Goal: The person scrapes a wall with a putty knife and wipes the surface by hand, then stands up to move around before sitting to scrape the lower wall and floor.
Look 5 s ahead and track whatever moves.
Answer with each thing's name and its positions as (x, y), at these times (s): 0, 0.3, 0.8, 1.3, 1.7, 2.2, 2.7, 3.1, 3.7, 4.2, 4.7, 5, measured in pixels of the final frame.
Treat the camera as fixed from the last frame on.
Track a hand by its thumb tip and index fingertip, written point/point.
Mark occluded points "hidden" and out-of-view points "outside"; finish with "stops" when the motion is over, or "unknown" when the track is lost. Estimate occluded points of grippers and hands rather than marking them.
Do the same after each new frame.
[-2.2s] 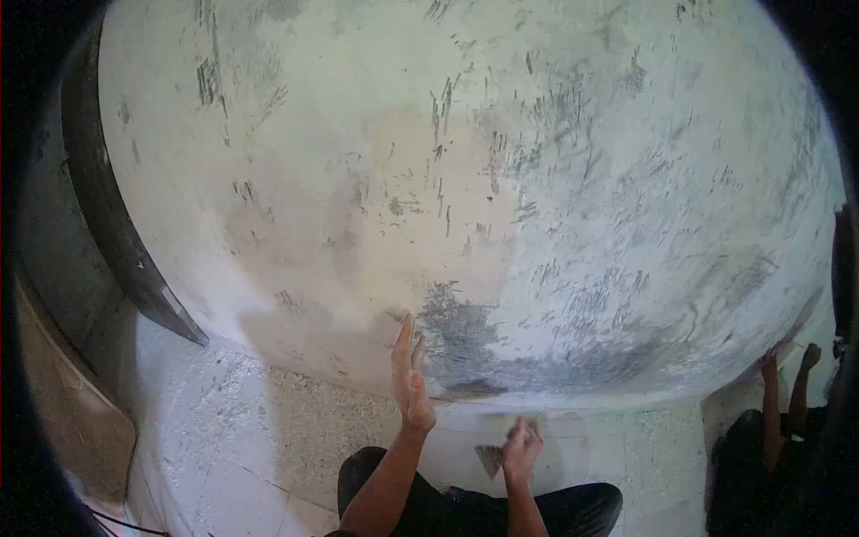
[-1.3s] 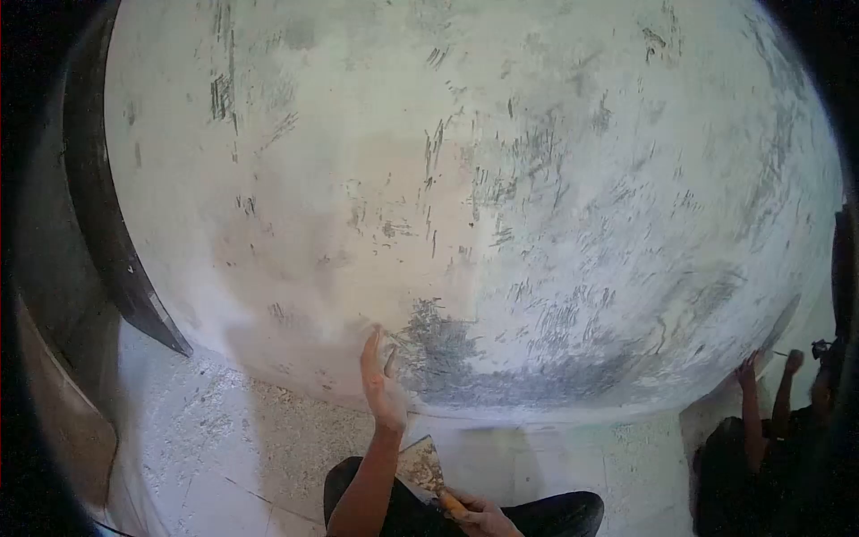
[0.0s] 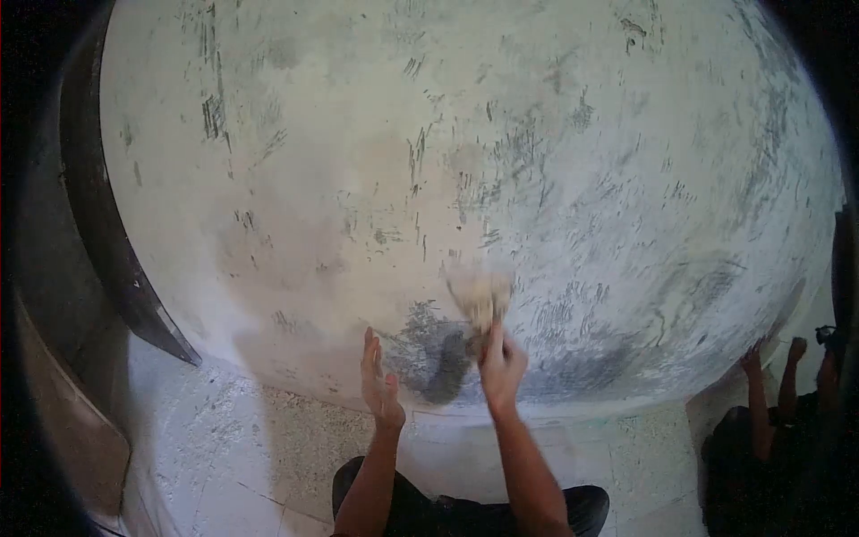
wide metal putty knife: (482, 310) (464, 370) (479, 371) (485, 397) (537, 332) (554, 363) (530, 390) (536, 382) (586, 390) (579, 356) (577, 356) (579, 369)
left hand: (386, 373)/(371, 336) (383, 382)/(335, 344) unknown
right hand: (495, 330)/(485, 352) (478, 381)/(465, 404) (477, 378)/(466, 405) (485, 401)/(477, 427) (537, 348)/(524, 381) (548, 369)/(541, 398) (524, 400)/(514, 426) (535, 387)/(530, 413) (589, 407)/(589, 413) (594, 363)/(611, 376) (567, 375)/(578, 392) (576, 384)/(567, 411)

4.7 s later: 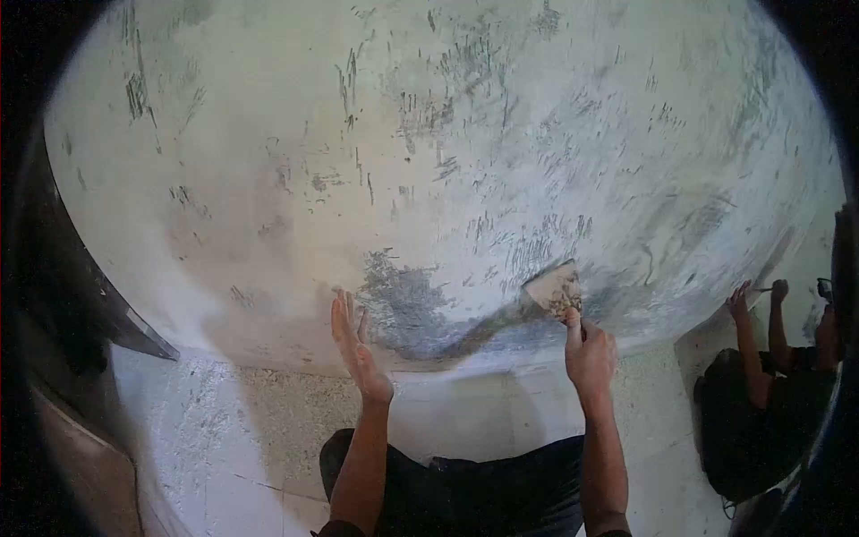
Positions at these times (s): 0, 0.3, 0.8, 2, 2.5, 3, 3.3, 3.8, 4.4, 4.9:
wide metal putty knife: (561, 299) (565, 313) (549, 310) (549, 302) (547, 303) (581, 303) (550, 300) (539, 304) (502, 356) (632, 347)
right hand: (552, 321)/(564, 339) (562, 330)/(555, 360) (549, 325)/(538, 344) (544, 321)/(543, 328) (545, 314)/(543, 332) (548, 319)/(545, 333) (545, 317)/(544, 335) (541, 317)/(542, 327) (505, 376)/(514, 380) (620, 379)/(630, 360)

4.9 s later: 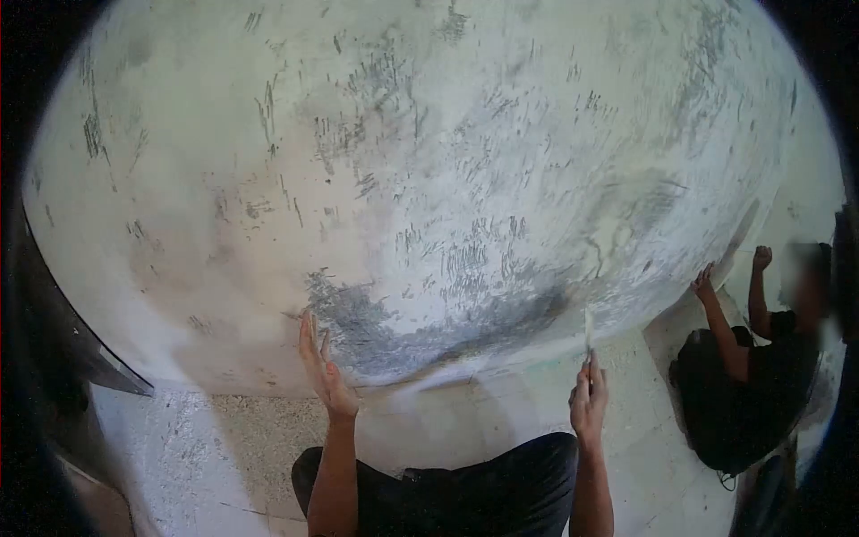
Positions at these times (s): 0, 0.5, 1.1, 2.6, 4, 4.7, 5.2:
wide metal putty knife: (589, 341) (621, 261) (628, 237) (616, 188) outside (559, 16) (518, 15)
right hand: (579, 374)/(589, 354) (608, 295)/(619, 272) (612, 272)/(622, 255) (616, 231)/(619, 212) (596, 37)/(594, 23) (593, 83)/(590, 54) (432, 96)/(489, 107)

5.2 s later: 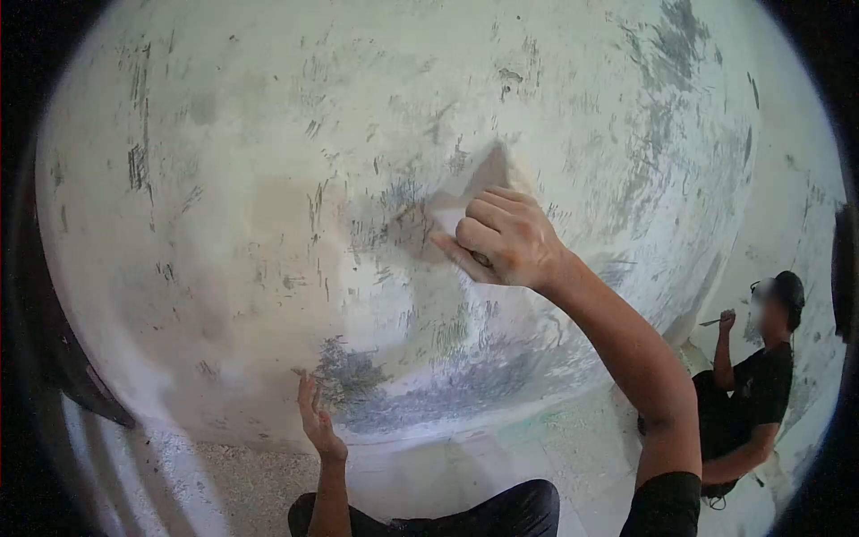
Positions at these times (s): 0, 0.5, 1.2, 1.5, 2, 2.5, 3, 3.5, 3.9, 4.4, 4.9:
wide metal putty knife: (505, 181) (554, 141) (540, 138) (535, 142) (526, 144) (540, 136) (525, 141) (498, 148) (527, 143) (526, 140) (536, 145)
right hand: (451, 231)/(483, 241) (484, 153)/(505, 180) (500, 152)/(521, 181) (486, 166)/(517, 195) (501, 162)/(525, 201) (514, 151)/(540, 187) (494, 165)/(523, 192) (481, 167)/(514, 197) (498, 183)/(527, 204) (502, 166)/(530, 188) (510, 176)/(546, 200)

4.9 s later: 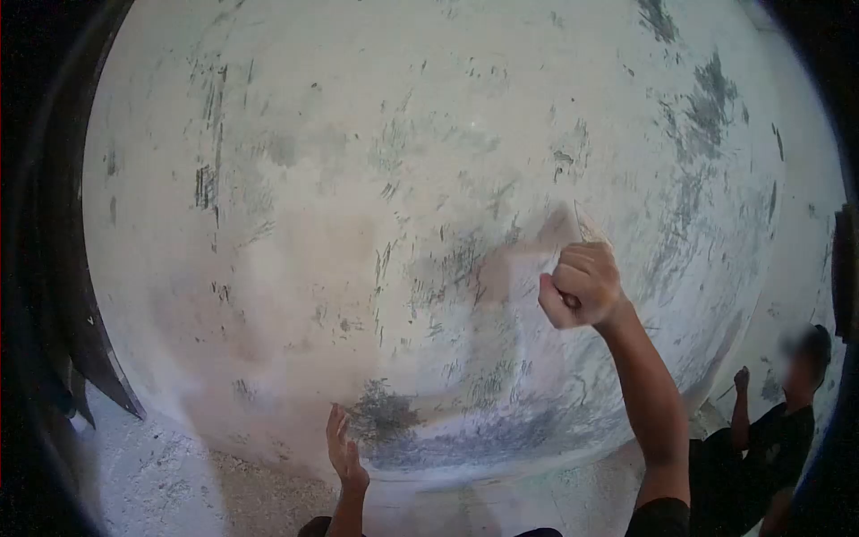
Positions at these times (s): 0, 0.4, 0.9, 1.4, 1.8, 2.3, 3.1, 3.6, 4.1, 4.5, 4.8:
wide metal putty knife: (584, 234) (589, 226) (596, 236) (587, 229) (596, 233) (586, 232) (589, 221) (577, 227) (576, 225) (587, 221) (578, 217)
right hand: (560, 258)/(588, 281) (567, 263)/(591, 278) (549, 277)/(569, 290) (560, 265)/(580, 275) (555, 271)/(577, 283) (567, 254)/(592, 269) (567, 257)/(592, 272) (554, 271)/(580, 283) (558, 265)/(581, 278) (571, 253)/(596, 269) (536, 265)/(553, 273)

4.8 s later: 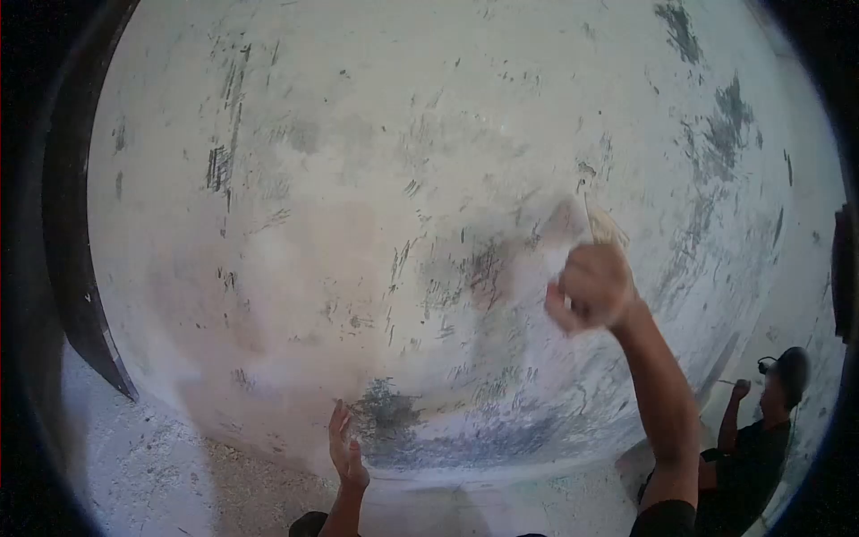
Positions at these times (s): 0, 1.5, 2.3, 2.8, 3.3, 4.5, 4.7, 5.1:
wide metal putty knife: (604, 231) (613, 210) (589, 199) (580, 200) (583, 202) hidden hidden (419, 483)
right hand: (559, 275)/(575, 285) (584, 241)/(602, 262) (592, 227)/(616, 245) (582, 233)/(602, 249) (588, 213)/(609, 233) unknown

